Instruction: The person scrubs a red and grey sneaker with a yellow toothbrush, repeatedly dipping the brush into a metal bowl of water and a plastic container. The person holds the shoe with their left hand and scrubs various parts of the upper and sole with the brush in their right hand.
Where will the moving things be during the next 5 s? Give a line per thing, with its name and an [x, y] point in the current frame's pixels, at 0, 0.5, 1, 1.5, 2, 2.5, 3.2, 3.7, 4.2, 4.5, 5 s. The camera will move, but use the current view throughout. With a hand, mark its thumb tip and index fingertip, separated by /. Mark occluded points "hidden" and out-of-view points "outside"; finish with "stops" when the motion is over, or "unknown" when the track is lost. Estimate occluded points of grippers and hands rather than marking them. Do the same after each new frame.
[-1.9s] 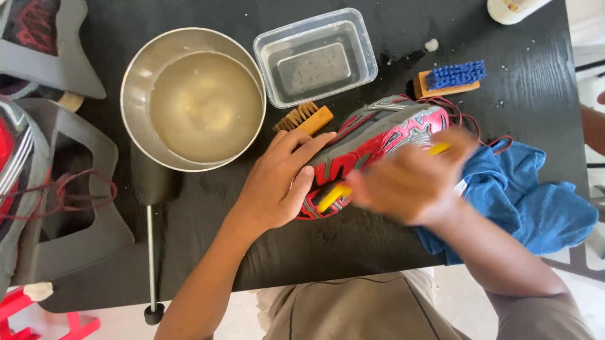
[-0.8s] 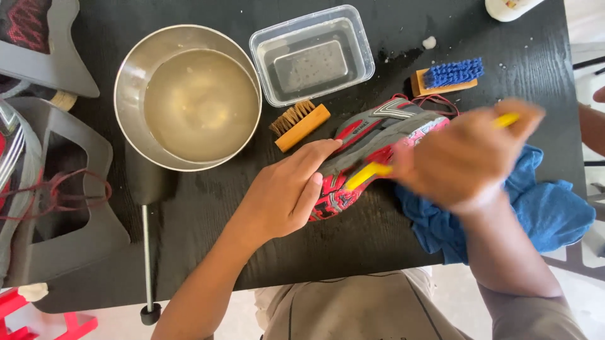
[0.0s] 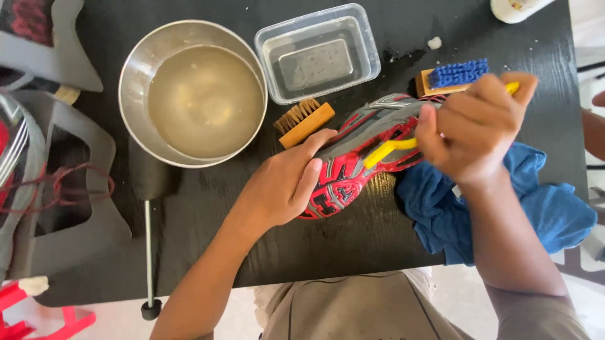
red and grey sneaker: [367, 146] [367, 143] [373, 145] [367, 146] [367, 145] [361, 144] [357, 146] [360, 143] [359, 149] [353, 150] [361, 152]
yellow toothbrush: [430, 132] [384, 159] [373, 178] [411, 154] [388, 175] [385, 171] [382, 178] [383, 172] [338, 208] [357, 182] [340, 204]
left hand: [315, 160]/[333, 135] [317, 154]/[329, 137] [319, 156]/[331, 141] [317, 155]/[328, 140] [323, 158]/[324, 143] [315, 153]/[320, 146] [314, 155]/[318, 145] [303, 160]/[318, 142] [306, 163]/[323, 136] [296, 157]/[323, 136] [310, 165]/[329, 139]
right hand: [420, 107]/[444, 144] [376, 134]/[404, 169] [349, 165]/[379, 188] [387, 135]/[415, 171] [374, 161]/[400, 186] [366, 157]/[394, 187] [364, 166]/[388, 190] [372, 155]/[400, 189] [318, 193]/[341, 213] [338, 171]/[363, 194] [333, 187]/[358, 209]

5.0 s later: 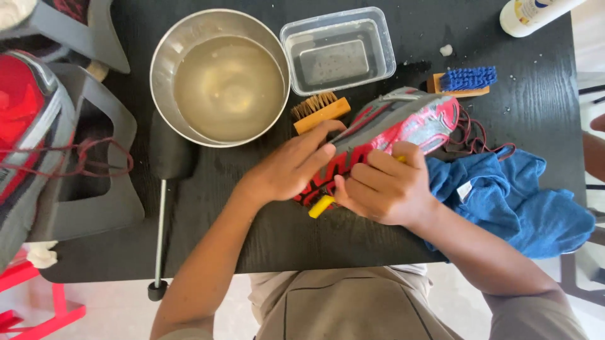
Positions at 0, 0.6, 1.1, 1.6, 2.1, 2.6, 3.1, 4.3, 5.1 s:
red and grey sneaker: [378, 137] [391, 138] [393, 142] [392, 142] [389, 141] [388, 137] [377, 132] stops
yellow toothbrush: [355, 185] [423, 161] [383, 188] [417, 173] [363, 191] [397, 176] [381, 174] [359, 193] [396, 179]
left hand: [330, 145]/[347, 126] [350, 162]/[357, 140] [350, 159]/[356, 139] [349, 157]/[356, 140] [342, 149]/[353, 141] [350, 174]/[353, 136] [335, 148]/[338, 127] [340, 154]/[339, 131] [345, 147]/[342, 144]
right hand: [350, 167]/[372, 192] [420, 143]/[437, 175] [381, 171]/[405, 201] [408, 153]/[424, 186] [355, 173]/[381, 202] [380, 160]/[405, 191] [373, 157]/[392, 183] [350, 176]/[365, 199] [385, 162]/[399, 195]

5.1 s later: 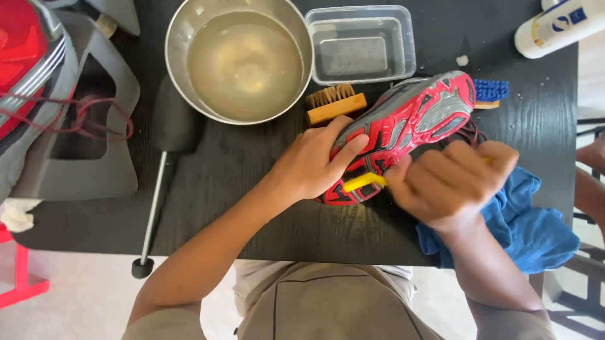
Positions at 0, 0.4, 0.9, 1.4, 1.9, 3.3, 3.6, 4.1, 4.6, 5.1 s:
red and grey sneaker: [397, 127] [400, 126] [400, 128] [401, 126] [399, 124] [375, 155] [369, 148] [370, 150] [371, 151] [374, 141]
yellow toothbrush: [411, 175] [393, 178] [386, 185] [415, 174] [424, 165] [277, 69] [265, 63] [268, 65] [272, 64] [304, 45]
left hand: [363, 137]/[355, 137] [361, 135]/[356, 136] [360, 133]/[354, 134] [361, 132]/[354, 132] [355, 128]/[351, 134] [355, 141]/[350, 106] [356, 143]/[351, 103] [358, 144]/[352, 109] [357, 145]/[350, 112] [357, 139]/[341, 109]
right hand: [403, 156]/[412, 192] [382, 165]/[401, 197] [378, 166]/[400, 195] [404, 150]/[417, 188] [420, 138]/[438, 178] [295, 78]/[282, 66] [272, 68]/[270, 67] [277, 69]/[277, 75] [278, 68]/[278, 76] [328, 61]/[302, 35]

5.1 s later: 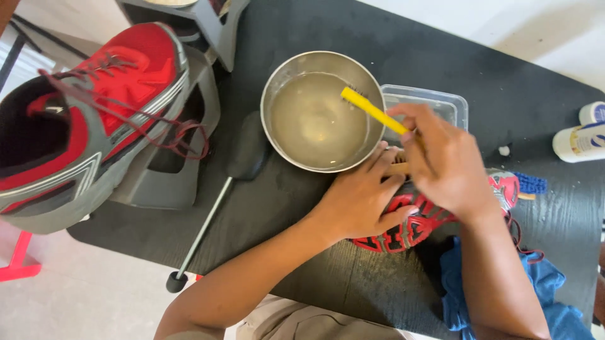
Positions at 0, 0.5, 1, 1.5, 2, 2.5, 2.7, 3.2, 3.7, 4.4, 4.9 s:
red and grey sneaker: [430, 212] [445, 199] [452, 203] [448, 205] [437, 211] [442, 205] [444, 202] [442, 199] [449, 200] stops
yellow toothbrush: [389, 122] [467, 118] [460, 127] [466, 118] [481, 168] [467, 229] [432, 244] [477, 225] [447, 243] [439, 235] [476, 227]
left hand: [414, 207]/[401, 176] [420, 205]/[404, 177] [419, 206]/[402, 180] [420, 201]/[416, 177] [408, 197]/[414, 176] [407, 196]/[416, 176] [408, 195]/[417, 175] [403, 191]/[412, 174] [406, 191]/[415, 175] [408, 195]/[420, 175] [407, 195]/[420, 176]
right hand: [407, 139]/[391, 114] [488, 118]/[472, 119] [464, 119]/[462, 131] [473, 104]/[476, 123] [495, 134]/[522, 179] [455, 217]/[472, 242] [438, 231]/[454, 254] [475, 214]/[486, 240] [445, 228]/[463, 254] [439, 224]/[447, 251] [471, 211]/[482, 239]

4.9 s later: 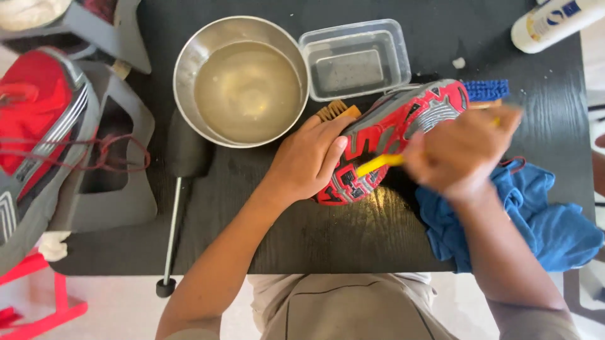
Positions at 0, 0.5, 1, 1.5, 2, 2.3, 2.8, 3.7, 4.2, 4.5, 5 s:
yellow toothbrush: [421, 150] [376, 177] [386, 166] [410, 160] [387, 176] [401, 172] [396, 173] [413, 154] [376, 181] [418, 156] [414, 166]
left hand: [343, 140]/[355, 116] [341, 137]/[352, 116] [341, 137]/[351, 115] [341, 138]/[351, 117] [343, 141]/[355, 119] [344, 141]/[356, 119] [344, 140]/[355, 118] [340, 137]/[354, 118] [346, 146]/[361, 124] [343, 140]/[364, 127] [353, 156]/[360, 141]
right hand: [409, 136]/[431, 161] [374, 160]/[401, 184] [376, 153]/[398, 178] [396, 138]/[420, 168] [377, 163]/[401, 184] [385, 159]/[409, 179] [389, 158]/[408, 183] [410, 137]/[426, 167] [375, 161]/[391, 184] [417, 139]/[434, 165] [377, 185]/[421, 168]

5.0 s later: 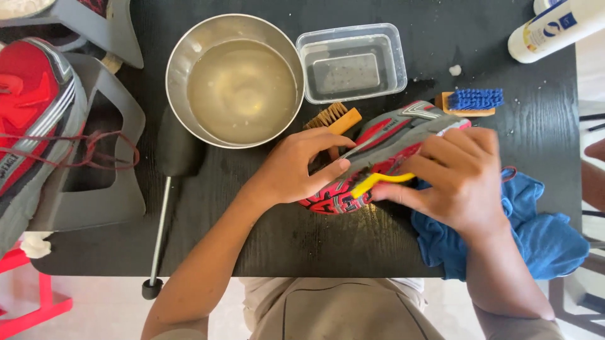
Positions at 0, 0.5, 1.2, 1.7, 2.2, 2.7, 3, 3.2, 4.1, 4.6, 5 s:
yellow toothbrush: [408, 176] [397, 187] [416, 181] [376, 196] [381, 191] [371, 194] [367, 196] [366, 197] [360, 199] [351, 205] [360, 204]
left hand: [348, 163]/[355, 147] [350, 160]/[375, 138] [356, 163]/[381, 142] [351, 159]/[376, 140] [353, 162]/[374, 136] [354, 168]/[373, 135] stops
right hand: [370, 194]/[415, 178] [357, 185]/[392, 194] [373, 179]/[413, 191] [343, 199]/[380, 207] [343, 191]/[379, 200] [334, 197]/[372, 204] [332, 199]/[368, 206] [332, 198]/[368, 207] [325, 205]/[359, 205] [319, 211]/[357, 210] [328, 206]/[364, 213]

